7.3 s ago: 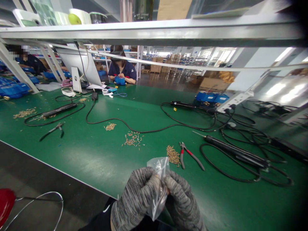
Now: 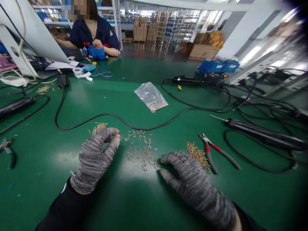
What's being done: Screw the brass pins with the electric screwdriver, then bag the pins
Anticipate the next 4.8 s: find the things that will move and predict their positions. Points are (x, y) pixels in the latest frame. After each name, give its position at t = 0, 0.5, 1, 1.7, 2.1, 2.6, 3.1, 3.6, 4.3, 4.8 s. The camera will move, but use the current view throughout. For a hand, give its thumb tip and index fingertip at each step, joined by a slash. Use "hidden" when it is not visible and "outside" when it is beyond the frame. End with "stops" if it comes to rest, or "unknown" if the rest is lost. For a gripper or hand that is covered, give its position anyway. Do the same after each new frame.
left hand: (117, 137)/(117, 132) (113, 134)/(113, 128) (102, 129)/(101, 124) (66, 121)/(68, 119) (76, 120)/(79, 118) (118, 136)/(121, 129) (110, 126)/(106, 120) (102, 123)/(101, 119) (89, 120)/(90, 116) (112, 128)/(110, 121)
right hand: (164, 170)/(162, 164) (158, 168)/(155, 162) (159, 167)/(156, 165) (101, 125)/(102, 122) (151, 133)/(152, 128) (164, 161)/(161, 154) (162, 162)/(159, 157) (145, 139)/(146, 139) (130, 106)/(130, 107) (157, 148)/(151, 146)

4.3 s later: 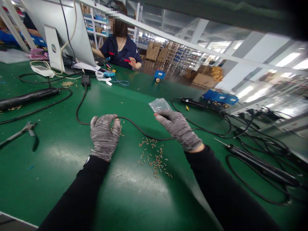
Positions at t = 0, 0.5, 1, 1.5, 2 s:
left hand: (118, 121)/(117, 117) (131, 131)/(129, 124) (127, 125)/(125, 121) (113, 119)/(113, 115) (126, 131)/(122, 123)
right hand: (155, 116)/(153, 116) (171, 158)/(165, 155) (162, 151)/(160, 152) (144, 124)/(142, 120) (186, 167)/(183, 160)

